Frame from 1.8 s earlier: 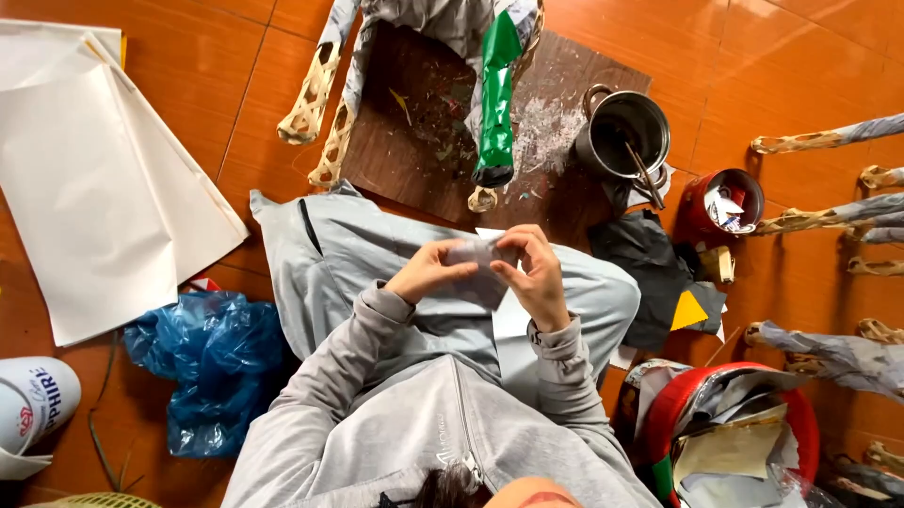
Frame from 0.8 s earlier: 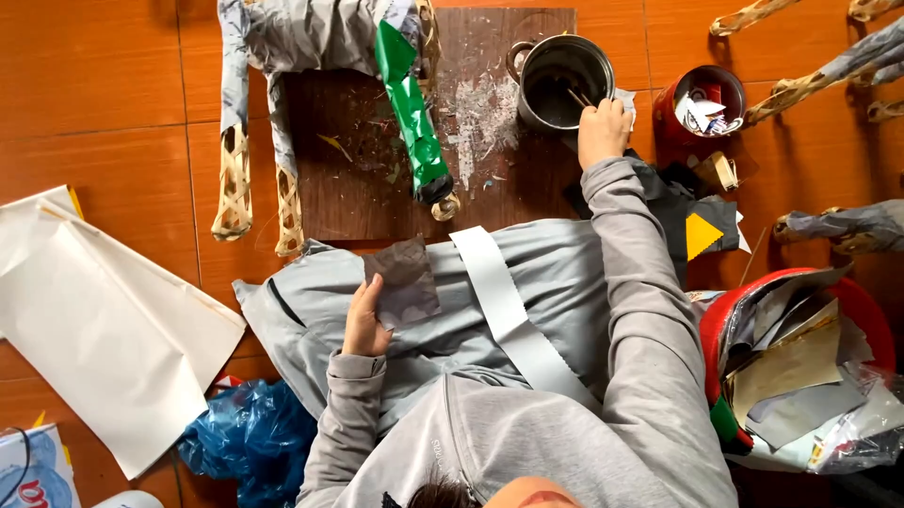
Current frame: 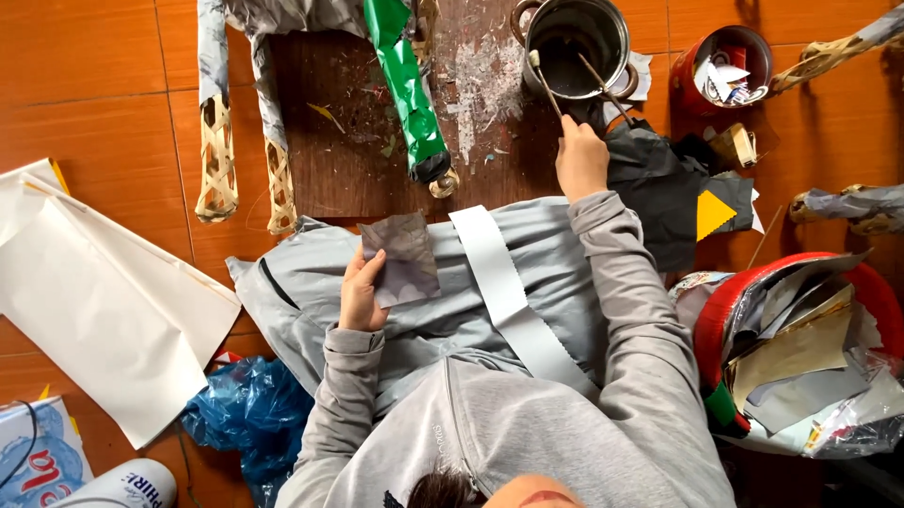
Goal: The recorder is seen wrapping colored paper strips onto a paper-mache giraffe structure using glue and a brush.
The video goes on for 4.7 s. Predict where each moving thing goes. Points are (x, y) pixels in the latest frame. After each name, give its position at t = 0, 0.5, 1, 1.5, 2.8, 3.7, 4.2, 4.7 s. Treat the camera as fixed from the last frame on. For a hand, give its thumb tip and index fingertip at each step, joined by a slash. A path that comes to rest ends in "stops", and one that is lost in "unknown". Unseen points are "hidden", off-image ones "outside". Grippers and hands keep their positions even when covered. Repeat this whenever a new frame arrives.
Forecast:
gray paper scrap: (400, 260) (384, 242) (399, 242) (390, 239) (374, 251) (389, 252) (389, 251) (356, 225)
wooden glue brush: (548, 89) (518, 123) (390, 264) (412, 256) (436, 248) (403, 265) (417, 247) (408, 278)
left hand: (380, 253)/(384, 229) (364, 251)/(355, 216) (387, 259)/(368, 215) (360, 244)/(363, 209) (335, 252)/(342, 214) (355, 250)/(364, 214) (360, 252)/(367, 215) (315, 237)/(314, 198)
right hand: (560, 138)/(562, 117) (547, 154)/(533, 146) (456, 286)/(436, 273) (469, 279)/(464, 267) (476, 272)/(473, 263) (449, 287)/(444, 279) (467, 271)/(460, 262) (453, 297)/(446, 288)

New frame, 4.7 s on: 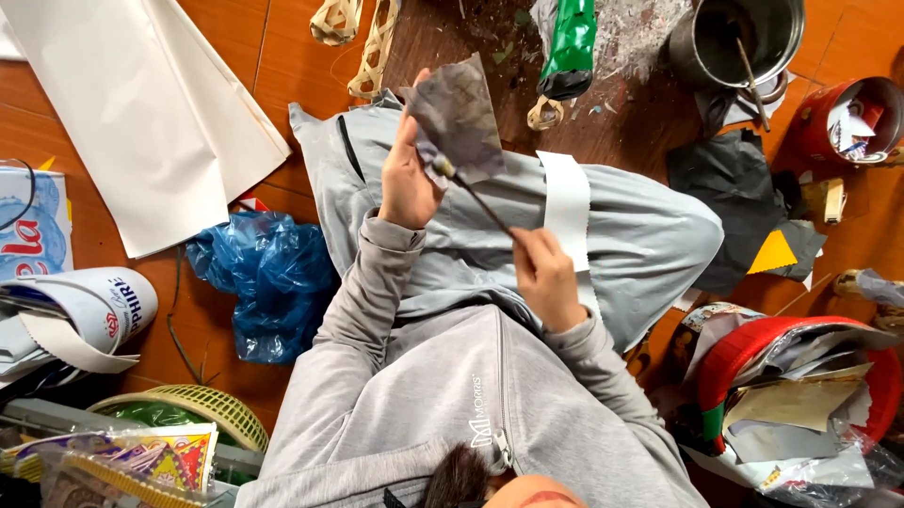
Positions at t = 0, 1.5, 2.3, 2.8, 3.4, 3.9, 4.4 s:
gray paper scrap: (458, 121) (521, 151) (626, 48) outside outside outside outside
wooden glue brush: (477, 202) (754, 76) stops
paper-mache giraffe frame: (572, 31) (572, 31) outside outside outside stops
left hand: (412, 115)/(426, 72) (479, 108)/(520, 106) (522, 95)/(529, 79) (466, 47)/(468, 33) (472, 58)/(463, 42) stops
right hand: (523, 238)/(521, 226) (558, 158)/(557, 148) (666, 48)/(675, 45) outside outside outside outside

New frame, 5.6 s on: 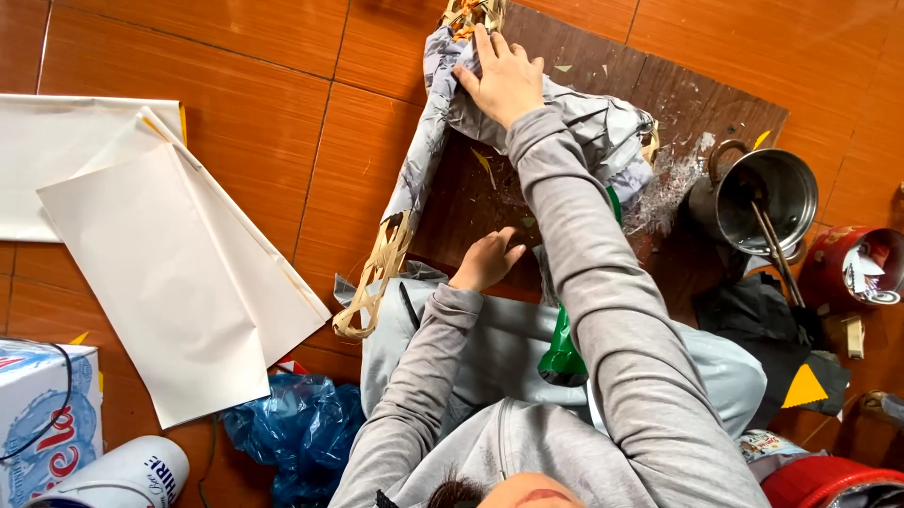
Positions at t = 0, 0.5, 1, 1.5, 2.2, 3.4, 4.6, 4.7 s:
paper-mache giraffe frame: (568, 116) (568, 116) (663, 184) (717, 182) (548, 258) stops
black paper sheet: hidden hidden hidden hidden (774, 383) (844, 419) (657, 360) (656, 357)
left hand: (521, 247)/(512, 232) (521, 242)/(517, 226) (421, 304)/(404, 281) (520, 342)/(521, 343) (551, 483)/(556, 471) (601, 404)/(607, 393) (622, 360)/(630, 373) (619, 363)/(629, 366)
right hand: (456, 69)/(481, 20) (601, 192)/(630, 143) (617, 364)/(627, 327) (703, 327)/(710, 300) (770, 411)/(809, 419) (839, 437)/(844, 454) (649, 446)/(660, 441) (649, 448)/(663, 434)

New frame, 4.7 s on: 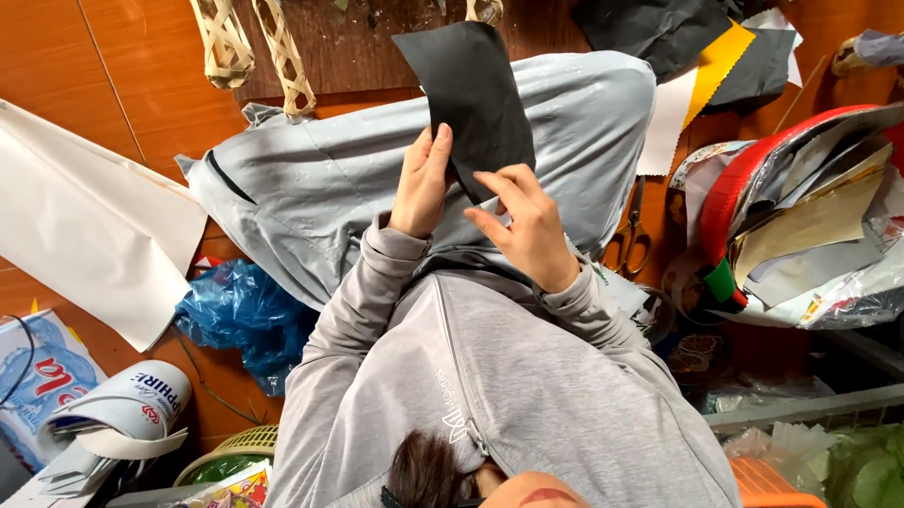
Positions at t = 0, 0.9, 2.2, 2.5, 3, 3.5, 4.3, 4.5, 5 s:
paper-mache giraffe frame: (223, 35) (223, 35) outside outside outside outside outside outside outside
black paper sheet: (473, 102) (486, 100) (365, 131) (318, 124) (324, 152) (281, 153) (293, 121) (302, 122) (319, 125)
black paper sheet: hidden (685, 53) (621, 98) stops
left hand: (443, 129)/(466, 128) (411, 139)/(432, 126) (207, 152)/(217, 129) (314, 169)/(359, 186) (274, 165)/(287, 142) (255, 150)/(287, 131) (262, 100)/(236, 93) (262, 80)/(254, 70) (288, 90)/(261, 55)
right hand: (469, 207)/(479, 186) (737, 118)/(750, 107) (355, 131)/(362, 122) (342, 100)/(329, 93) (353, 104)/(358, 93) (314, 165)/(282, 147) (268, 93)/(282, 90) (268, 82)/(284, 84) (357, 164)/(343, 146)

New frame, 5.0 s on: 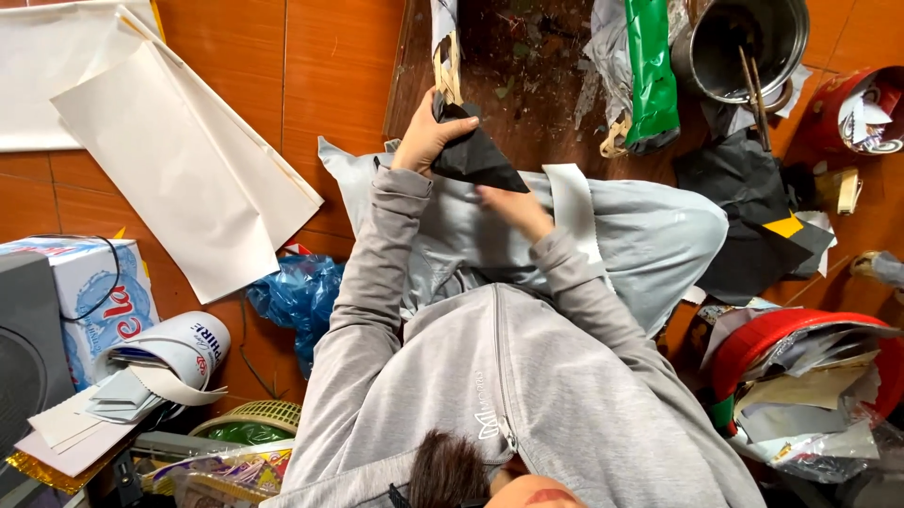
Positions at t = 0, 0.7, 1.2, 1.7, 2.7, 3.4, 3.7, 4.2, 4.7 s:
paper-mache giraffe frame: (614, 35) (612, 13) (630, 66) (662, 66) outside outside outside outside outside
black paper sheet: (473, 155) (445, 156) (464, 143) (505, 137) (525, 148) (501, 154) (477, 149) (423, 167) (423, 167)
green paper strip with white back: (573, 212) (573, 212) (573, 212) (605, 234) (885, 95) (762, 106) (738, 149) (490, 148) (507, 139)
left hand: (475, 121)/(456, 84) (447, 93)/(466, 93) (466, 105)/(473, 99) (477, 121)/(475, 92) (477, 132)/(482, 94) (467, 110)/(479, 98) (446, 84)/(477, 115) (383, 118)/(419, 116) (424, 114)/(425, 124)
right hand: (484, 197)/(476, 178) (451, 85)/(477, 50) (466, 55)/(484, 16) (575, 191)/(596, 190) (830, 60)/(839, 69) (736, 54)/(722, 38) (692, 117)/(681, 80) (447, 138)/(421, 113) (503, 130)/(486, 148)

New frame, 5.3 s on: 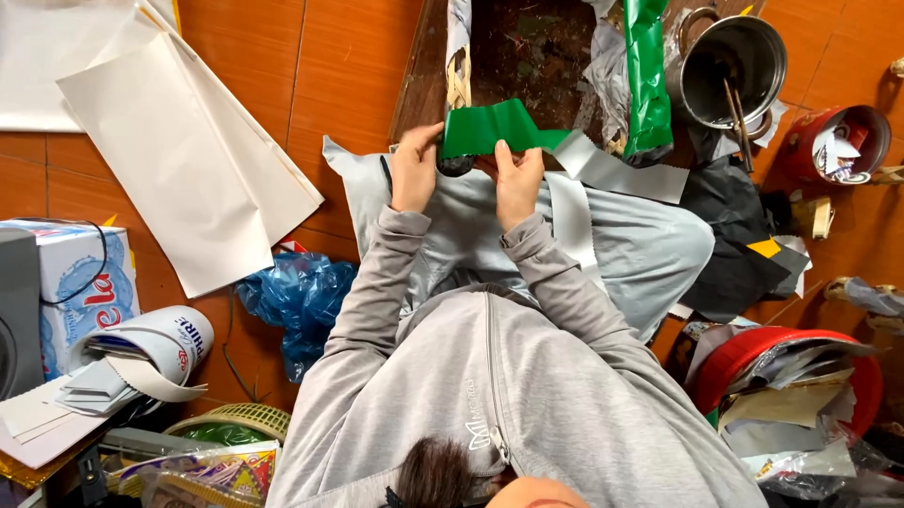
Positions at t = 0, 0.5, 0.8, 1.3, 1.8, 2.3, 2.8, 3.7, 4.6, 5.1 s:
paper-mache giraffe frame: (607, 28) (609, 29) (609, 11) outside outside outside outside outside stops
green paper strip with white back: (544, 138) (543, 129) (533, 130) (413, 114) (560, 35) (484, 118) (521, 133) (506, 84) (457, 123) (459, 2)
left hand: (434, 144)/(436, 122) (480, 136)/(457, 110) (482, 142)/(462, 107) (392, 103)/(331, 71) (546, 119)/(553, 44) (459, 129)/(444, 112) (457, 149)/(435, 112) (458, 93)/(427, 52) (477, 130)/(436, 78) (501, 45)/outside
right hand: (503, 139)/(505, 134) (498, 143)/(490, 164) (458, 105)/(448, 126) (446, 109)/(437, 97) (451, 114)/(452, 107) (465, 126)/(465, 148) (429, 108)/(427, 123) (471, 99)/(468, 113) (459, 70)/(444, 81) (461, 77)/(464, 67)

